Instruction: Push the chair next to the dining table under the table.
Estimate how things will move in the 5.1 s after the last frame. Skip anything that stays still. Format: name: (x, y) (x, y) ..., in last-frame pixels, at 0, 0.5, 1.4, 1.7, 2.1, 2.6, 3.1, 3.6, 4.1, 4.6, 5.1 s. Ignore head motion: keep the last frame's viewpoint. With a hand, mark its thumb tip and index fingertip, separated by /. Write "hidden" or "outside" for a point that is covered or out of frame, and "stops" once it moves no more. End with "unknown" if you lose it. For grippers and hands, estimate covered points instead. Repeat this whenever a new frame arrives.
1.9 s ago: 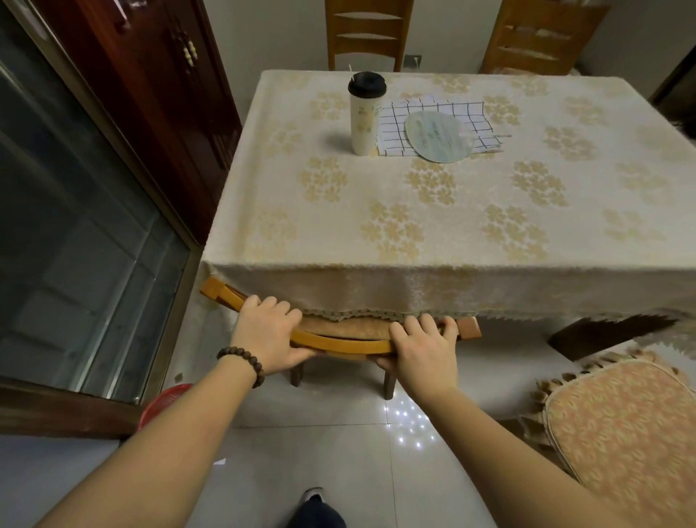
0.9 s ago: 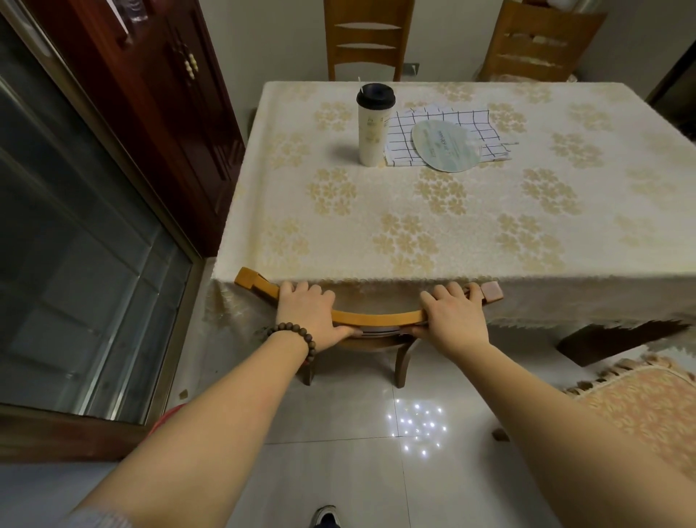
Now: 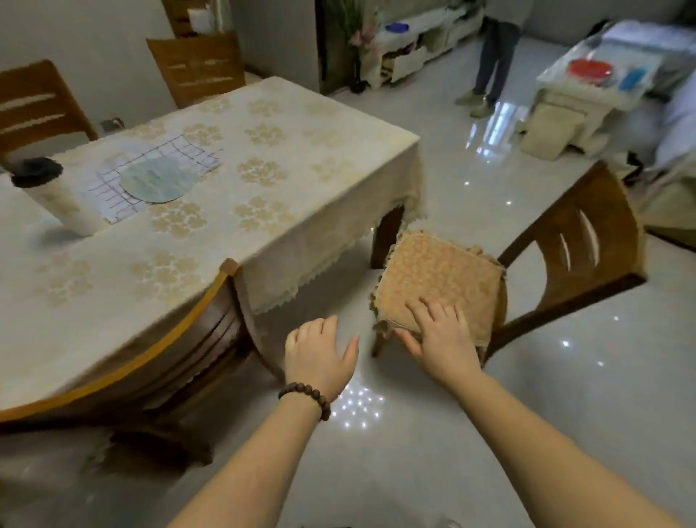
wooden chair with seat cushion: (495, 288) (495, 288) (495, 288) (491, 286) (491, 290) (492, 293) (461, 295) (435, 296) (420, 279) (398, 266) (363, 256)
left hand: (355, 333)/(337, 315) (613, 334)/(575, 318) (635, 250)/(603, 255) (623, 255)/(609, 259) (612, 256)/(617, 263) (595, 262)/(602, 263) (512, 266)/(522, 270) (449, 263)/(460, 272) (442, 240)/(450, 249) (394, 220)/(400, 230) (325, 204)/(335, 209)
right hand: (399, 323)/(408, 297) (657, 345)/(656, 319) (662, 223)/(652, 208) (628, 191)/(617, 181) (600, 172)/(587, 167) (591, 170)/(598, 176) (567, 179)/(573, 187) (530, 187)/(538, 196) (491, 158)/(495, 167) (456, 148)/(464, 155) (410, 145)/(418, 153)

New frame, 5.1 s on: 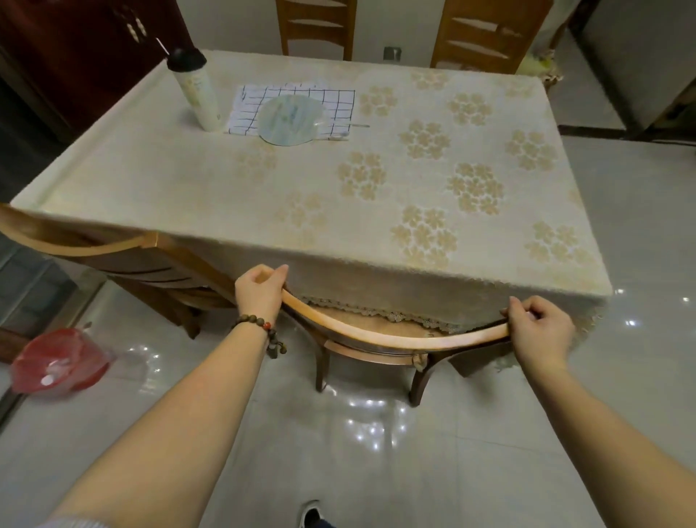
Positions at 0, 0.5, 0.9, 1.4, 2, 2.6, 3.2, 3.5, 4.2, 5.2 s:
wooden chair with seat cushion: (375, 343) (374, 305) (370, 304) (381, 306) (364, 300) (372, 301) (410, 191) stops
left hand: (285, 264)/(287, 280) (294, 226)/(298, 243) (316, 227)/(301, 224) (378, 298)/(352, 286) (356, 290)/(334, 271) (362, 291)/(351, 255) (516, 394)/(499, 349) (642, 414)/(611, 371) outside (656, 78)/(627, 70)
right hand: (514, 299)/(512, 320) (499, 259)/(494, 277) (467, 264)/(486, 262) (396, 309)/(419, 305) (375, 301)/(394, 294) (385, 294)/(403, 269) (565, 413)/(586, 397) outside outside outside/(688, 70)

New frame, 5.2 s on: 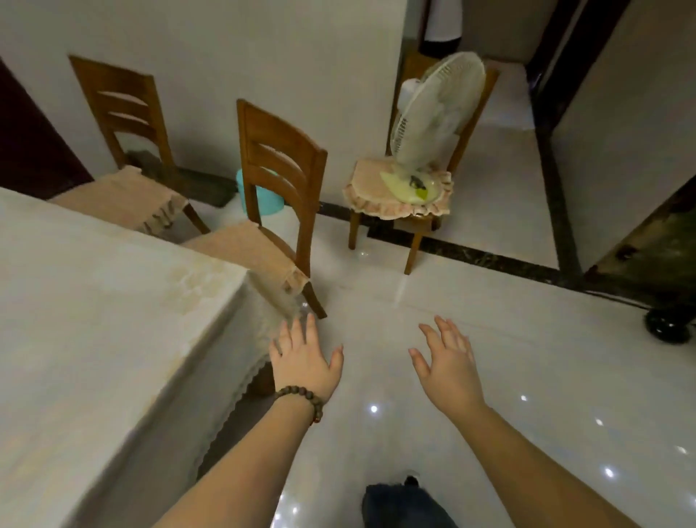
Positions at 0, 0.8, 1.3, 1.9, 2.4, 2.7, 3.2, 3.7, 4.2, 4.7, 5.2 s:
wooden chair with seat cushion: (270, 223) (270, 223) (270, 223) (262, 214) (244, 224) (241, 228) (212, 225) (207, 219) (219, 214) (206, 218) (183, 245)
left hand: (339, 339)/(309, 310) (337, 155)/(307, 156) (324, 136)/(303, 141) (305, 135)/(315, 148) (270, 150)/(285, 162) (261, 164)/(278, 167) (220, 158)/(236, 157) (217, 153)/(230, 156) (243, 139)/(248, 140) (227, 146)/(235, 145) (193, 183)/(206, 183)
right hand: (414, 344)/(422, 323) (372, 154)/(368, 144) (319, 122)/(310, 114) (263, 99)/(251, 95) (227, 108)/(221, 110) (220, 113)/(222, 115) (170, 110)/(177, 111) (157, 113)/(163, 113) (147, 116)/(153, 112) (124, 125)/(134, 125) (81, 151)/(94, 145)

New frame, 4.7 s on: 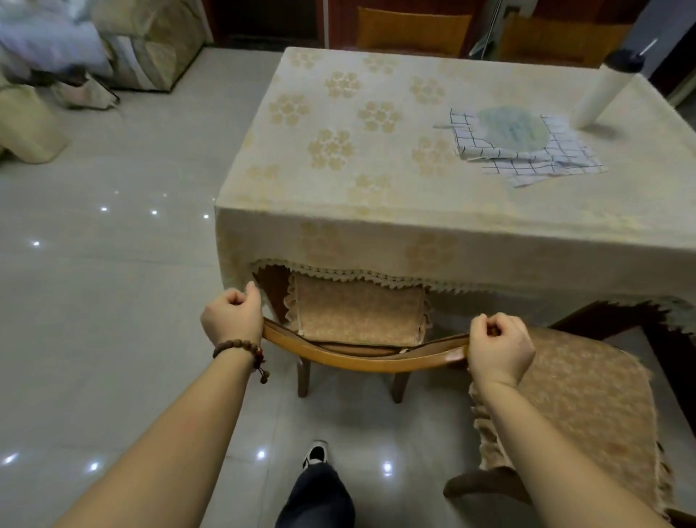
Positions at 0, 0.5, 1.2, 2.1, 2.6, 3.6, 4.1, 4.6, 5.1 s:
wooden chair with seat cushion: (357, 344) (353, 290) (351, 269) (391, 273) stops
wooden chair with seat cushion: (593, 435) (593, 435) (593, 435) (593, 435) (593, 435) (657, 511) (658, 486) (672, 455) outside
left hand: (249, 282)/(252, 312) (262, 203)/(263, 228) (261, 175)/(267, 198) (448, 248)/(441, 219) outside outside outside outside outside
right hand: (483, 318)/(480, 335) (461, 235)/(458, 249) (452, 213)/(446, 226) (535, 277)/(553, 270) outside outside outside outside outside

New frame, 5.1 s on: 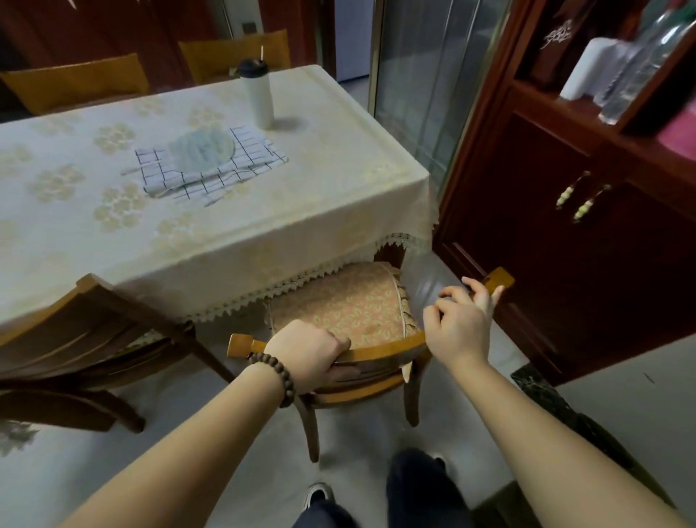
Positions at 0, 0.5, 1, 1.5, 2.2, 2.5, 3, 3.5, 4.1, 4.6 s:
wooden chair with seat cushion: (357, 343) (430, 340) (486, 334) (472, 333) (410, 321) (362, 307) (343, 299) (329, 261) (313, 229) (312, 231)
left hand: (358, 361)/(336, 344) (446, 353)/(422, 348) (468, 338)/(415, 335) (374, 354)/(389, 379) (283, 319)/(295, 347) (247, 285)/(255, 316) (245, 290)/(259, 309) (226, 242)/(237, 271) (217, 214)/(228, 233) (210, 209)/(225, 239)
right hand: (434, 301)/(432, 320) (486, 288)/(484, 300) (513, 288)/(509, 270) (518, 261)/(518, 274) (459, 267)/(465, 280) (421, 247)/(428, 261) (410, 234)/(416, 251) (386, 198)/(392, 216) (362, 171)/(368, 188) (361, 178)/(368, 193)

